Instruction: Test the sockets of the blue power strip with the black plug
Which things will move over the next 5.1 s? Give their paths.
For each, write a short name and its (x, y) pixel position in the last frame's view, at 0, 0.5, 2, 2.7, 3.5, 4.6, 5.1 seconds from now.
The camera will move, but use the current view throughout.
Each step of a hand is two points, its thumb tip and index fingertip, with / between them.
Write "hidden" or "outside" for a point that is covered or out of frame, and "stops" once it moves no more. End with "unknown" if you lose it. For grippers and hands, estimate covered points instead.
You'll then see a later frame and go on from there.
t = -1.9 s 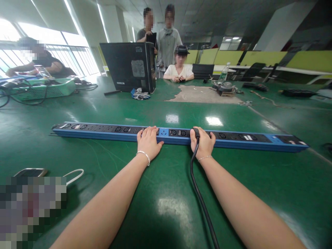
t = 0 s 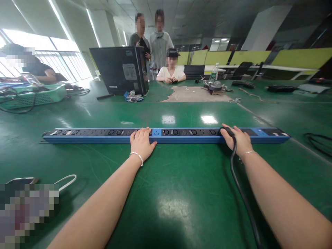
black plug with cable: (224, 130) (224, 130) (254, 129) (252, 131) (275, 128) hidden (260, 131)
right hand: (222, 130)/(222, 126) (222, 131)/(222, 126) (257, 128)/(257, 127) (252, 131)/(252, 128) (278, 129)/(277, 128) unknown

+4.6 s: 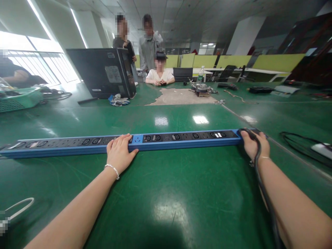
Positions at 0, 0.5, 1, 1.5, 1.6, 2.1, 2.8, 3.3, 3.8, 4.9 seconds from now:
black plug with cable: hidden (241, 132) (237, 130) (234, 131) (234, 131) (234, 132) (233, 132) (233, 132) hidden (207, 132)

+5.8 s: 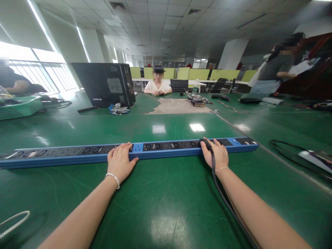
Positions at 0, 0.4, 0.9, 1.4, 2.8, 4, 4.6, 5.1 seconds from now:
black plug with cable: (202, 142) (202, 142) (203, 142) (203, 141) (203, 140) (167, 142) (168, 145) (167, 146)
right hand: (202, 143)/(204, 139) (203, 143)/(204, 139) (203, 143)/(202, 140) (202, 141)/(201, 140) (207, 137)/(202, 138) (164, 141)/(167, 137) (165, 144)/(168, 139) (166, 150)/(169, 140)

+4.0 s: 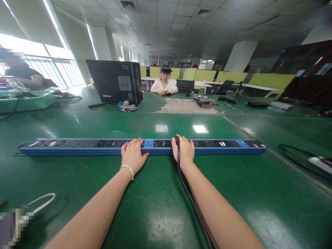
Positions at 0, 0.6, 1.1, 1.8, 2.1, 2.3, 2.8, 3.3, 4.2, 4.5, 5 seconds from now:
left hand: (146, 152)/(143, 141) (146, 152)/(144, 141) (146, 152)/(143, 141) (149, 153)/(148, 140) (170, 157)/(170, 142) (174, 153)/(173, 140) (174, 150)/(173, 140) (174, 148)/(174, 141) (175, 144)/(176, 139) (175, 143)/(177, 140) (179, 145)/(177, 140)
right hand: (174, 139)/(176, 136) (175, 142)/(177, 137) (175, 148)/(178, 138) (180, 153)/(178, 140) (180, 153)/(178, 140) stops

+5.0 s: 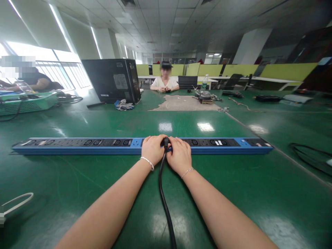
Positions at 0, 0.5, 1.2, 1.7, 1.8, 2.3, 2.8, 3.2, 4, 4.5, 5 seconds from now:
black plug with cable: (165, 142) (166, 141) (133, 133) (132, 138) (132, 138) (135, 140) (134, 142) (135, 141) (134, 143) (134, 142) (130, 136)
left hand: (169, 144)/(167, 139) (167, 142)/(168, 137) (138, 134)/(137, 129) (135, 139)/(136, 135) (135, 140)/(136, 135) (138, 143)/(138, 138) (139, 143)/(137, 137) (139, 143)/(138, 136) (139, 141)/(139, 136) (139, 142)/(139, 136) (134, 138)/(131, 133)

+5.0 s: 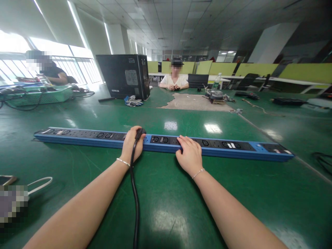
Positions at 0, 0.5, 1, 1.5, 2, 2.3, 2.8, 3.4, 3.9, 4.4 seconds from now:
black plug with cable: (140, 132) (109, 128) (114, 132) (116, 133) (115, 135) (116, 135) (116, 135) (122, 128) (143, 132) (145, 137)
left hand: (144, 134)/(141, 129) (113, 128)/(113, 126) (117, 134)/(118, 130) (118, 136)/(119, 130) (119, 138)/(119, 132) (119, 137)/(120, 131) (119, 137)/(119, 131) (123, 131)/(124, 125) (147, 134)/(147, 130) (148, 139)/(148, 133)

